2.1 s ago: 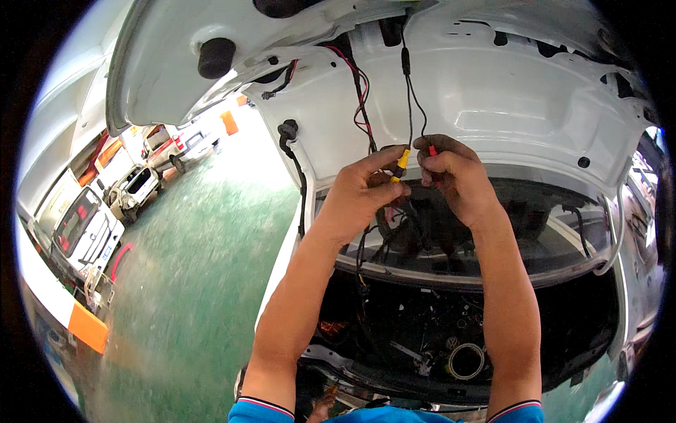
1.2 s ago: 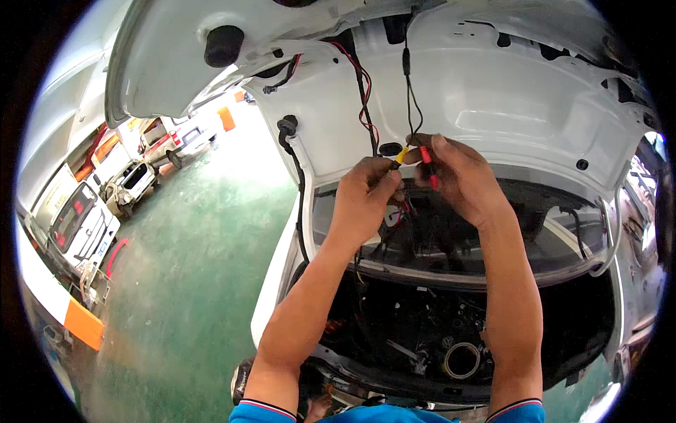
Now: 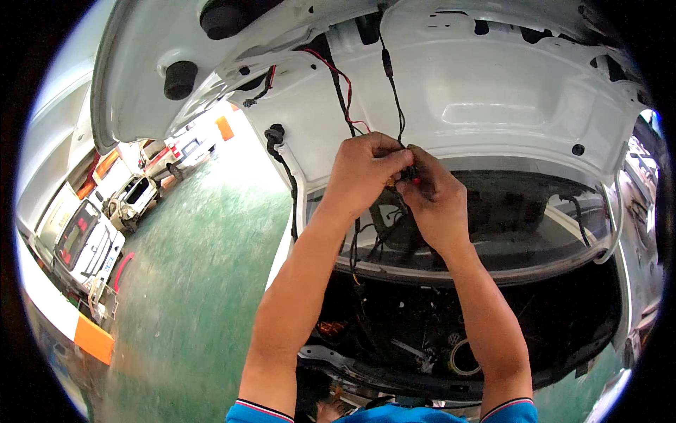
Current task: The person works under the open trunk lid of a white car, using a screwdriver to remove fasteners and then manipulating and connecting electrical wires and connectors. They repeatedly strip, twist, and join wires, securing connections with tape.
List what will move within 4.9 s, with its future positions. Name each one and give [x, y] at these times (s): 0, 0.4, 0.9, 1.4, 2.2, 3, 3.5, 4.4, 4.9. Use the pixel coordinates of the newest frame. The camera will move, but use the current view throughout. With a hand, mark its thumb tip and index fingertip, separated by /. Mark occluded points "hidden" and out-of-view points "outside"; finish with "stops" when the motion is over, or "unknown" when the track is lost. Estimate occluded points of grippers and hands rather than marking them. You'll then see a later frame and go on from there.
cable with yellow RCA connector: [393, 182] [393, 169] [393, 157] [395, 151] [407, 148] [397, 173] [397, 175] [403, 148] [403, 153]
red socket connector on black lead: [408, 169] [397, 164] [393, 164] [394, 159] [416, 167] [409, 164] [399, 158] [407, 160] [409, 162]
red plug on thin wire: [415, 181] [410, 183] [400, 183] [404, 186] [423, 182] [420, 181] [414, 180] [420, 172] [423, 180]
strip of black electrical tape: [410, 173] [404, 173] [397, 173] [401, 175] [410, 185] [413, 169] [408, 167] [399, 189] [413, 168]
left hand: [411, 155]/[402, 154] [391, 156]/[392, 155] [390, 154]/[393, 147] [402, 160]/[402, 158] [415, 154]/[411, 160] [404, 154]/[405, 147] [401, 157]/[401, 149] [408, 148]/[396, 156] [406, 154]/[406, 149]
right hand: [409, 184]/[412, 151] [415, 178]/[406, 150] [407, 177]/[403, 161] [414, 172]/[417, 166] [411, 211]/[411, 199] [426, 171]/[413, 146] [419, 170]/[410, 153] [389, 264]/[383, 242] [434, 165]/[429, 140]

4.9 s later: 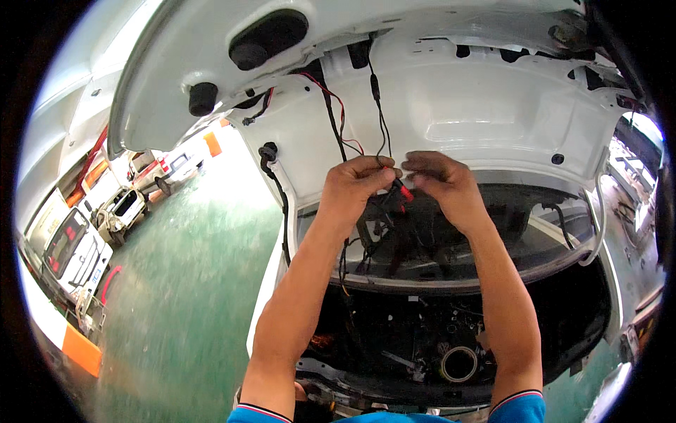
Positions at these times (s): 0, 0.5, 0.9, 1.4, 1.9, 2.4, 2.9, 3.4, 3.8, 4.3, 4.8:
cable with yellow RCA connector: [389, 169] [386, 188] [382, 190] [389, 188] [392, 181] [390, 166] [395, 166] [401, 166] [406, 167] [382, 160] [371, 172]
red socket connector on black lead: [394, 178] [389, 174] [389, 176] [390, 177] [395, 181] [404, 179] [417, 191] [414, 186] [421, 177] [414, 181] [385, 163]
red plug on thin wire: [407, 194] [400, 197] [395, 196] [393, 204] [405, 195] [419, 185] [422, 192] [426, 200] [429, 190] [422, 196] hidden
strip of black electrical tape: [398, 183] [398, 185] [393, 187] [398, 176] [408, 191] [412, 173] [413, 177] [415, 181] [416, 184] [393, 173] [363, 239]
left hand: [391, 171]/[392, 166] [388, 177]/[392, 167] [389, 177]/[390, 166] [390, 172]/[388, 172] [396, 167]/[389, 175] [404, 163]/[390, 176] [419, 164]/[404, 177] [417, 159]/[400, 182] [418, 186]/[410, 183] [390, 174]/[387, 169] [357, 237]/[356, 226]
right hand: [417, 180]/[412, 158] [407, 195]/[394, 161] [401, 194]/[388, 159] [407, 176]/[396, 146] [420, 205]/[417, 183] [427, 166]/[421, 161] [398, 238]/[404, 242] [409, 257]/[413, 244] [425, 197]/[433, 189] [423, 199]/[417, 199] [427, 217]/[433, 193]

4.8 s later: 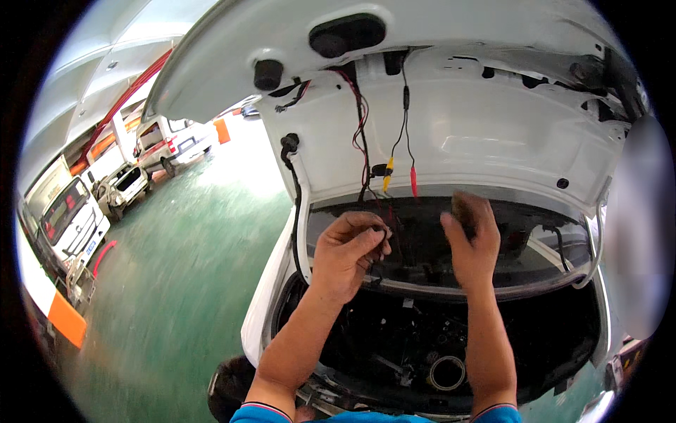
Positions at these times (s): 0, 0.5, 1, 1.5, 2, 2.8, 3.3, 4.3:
cable with yellow RCA connector: [388, 173] [388, 173] [388, 173] [388, 173] [388, 173] [388, 173] [387, 142] [437, 195]
red socket connector on black lead: [413, 179] [413, 179] [413, 179] [413, 179] [413, 179] [413, 179] [420, 180] [434, 182]
strip of black electrical tape: [380, 235] [407, 279] [414, 292] [414, 309] [412, 319] hidden hidden hidden
left hand: [375, 232]/[375, 222] [397, 265]/[400, 260] [408, 294]/[407, 284] [410, 311]/[415, 299] [407, 322]/[410, 311] [413, 244]/[413, 235] [402, 145]/[384, 140] [430, 166]/[431, 168]
right hand: [441, 221]/[448, 200] [412, 294]/[407, 284] [420, 290]/[420, 280] [422, 311]/[422, 302] [418, 325]/[419, 314] outside outside [437, 195]/[429, 197]

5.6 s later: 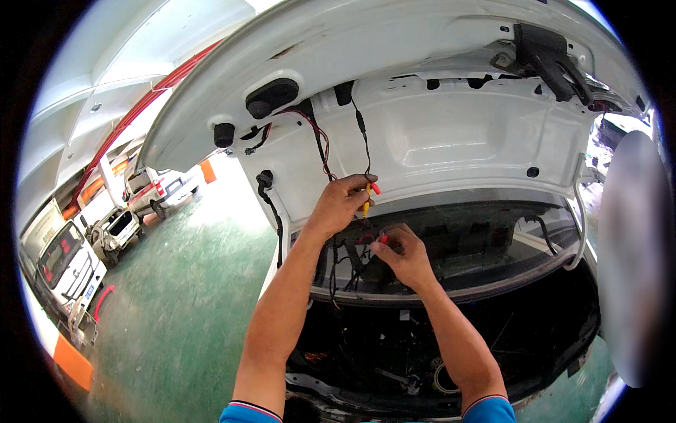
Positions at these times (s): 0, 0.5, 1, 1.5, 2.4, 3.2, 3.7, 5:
cable with yellow RCA connector: [367, 201] [362, 209] [354, 210] [359, 205] [364, 199] [362, 202] [364, 203] [359, 201]
red socket connector on black lead: [375, 188] [371, 188] [361, 192] [362, 190] [359, 185] hidden hidden [360, 185]
red plug on thin wire: [383, 239] [383, 238] hidden hidden hidden [351, 232] stops
left hand: [368, 191]/[374, 182] [369, 190]/[369, 181] [355, 190]/[360, 184] [355, 182]/[353, 175] [350, 186]/[350, 181] [363, 193]/[358, 188] [364, 197]/[360, 190] [352, 197]/[358, 185]
right hand: [379, 241]/[385, 241] [371, 211]/[367, 209] [359, 217]/[357, 214] [362, 217]/[362, 214] [372, 207]/[366, 209] [372, 210]/[372, 205] [373, 212]/[375, 206] [372, 196]/[373, 196]

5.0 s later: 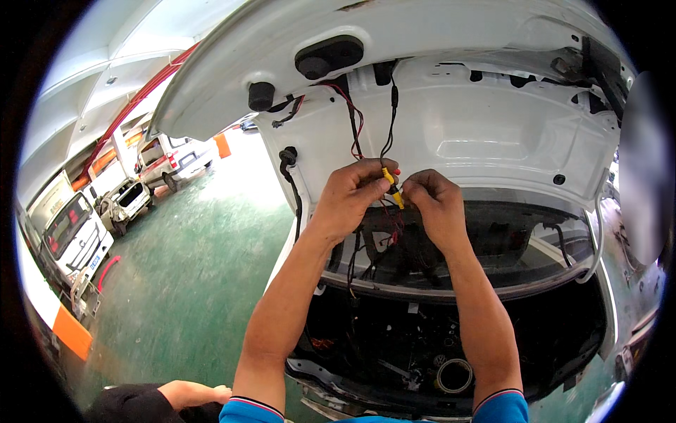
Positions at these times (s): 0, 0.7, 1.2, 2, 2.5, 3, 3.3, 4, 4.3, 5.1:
cable with yellow RCA connector: [393, 188] [401, 190] [401, 192] [404, 197] [400, 192] [395, 192] [394, 192] [399, 180] stops
left hand: [389, 184]/[395, 172] [399, 179]/[396, 175] [406, 174]/[395, 178] [411, 180]/[398, 183] [401, 176]/[396, 177] [388, 174]/[393, 174] [383, 173]/[392, 173] [416, 259]/[409, 234] [442, 293]/[440, 280] [388, 379]/[388, 381]
right hand: [408, 185]/[407, 185] [439, 184]/[432, 180] [421, 194]/[417, 188] [414, 199]/[418, 193] [422, 193]/[422, 191] [429, 201]/[421, 198] [430, 214]/[422, 207] [448, 260]/[450, 259] [445, 280]/[447, 278] [400, 383]/[401, 375]

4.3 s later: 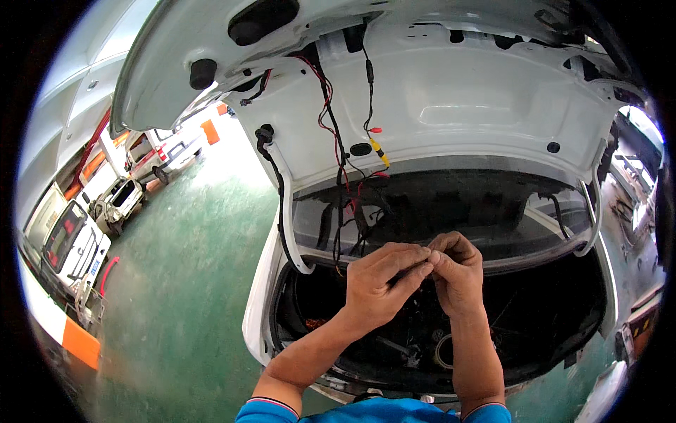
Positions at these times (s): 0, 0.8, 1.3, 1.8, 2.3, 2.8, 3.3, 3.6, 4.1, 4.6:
cable with yellow RCA connector: [380, 152] [380, 152] [380, 152] [380, 152] [380, 152] [380, 152] [380, 152] [376, 145] [396, 159] [398, 164]
red socket connector on black lead: [375, 130] [375, 130] [375, 130] [375, 130] [375, 130] [375, 130] [375, 130] [375, 130] [392, 136] [387, 136]
left hand: [429, 268]/[426, 254] [382, 359]/[383, 360] [368, 410]/[374, 410] [333, 398]/[332, 404] [325, 390]/[318, 394] [273, 408]/[269, 409] [306, 290]/[309, 280] [374, 147]/[368, 138] [390, 142]/[398, 141] [398, 143]/[397, 147]
right hand: [432, 254]/[435, 252] [394, 362]/[395, 354] [377, 408]/[374, 399] [336, 413]/[338, 411] [368, 386]/[379, 381] [370, 359]/[378, 354] [368, 363]/[374, 357] [388, 358]/[395, 351] [413, 312]/[419, 304] [399, 183]/[401, 176]

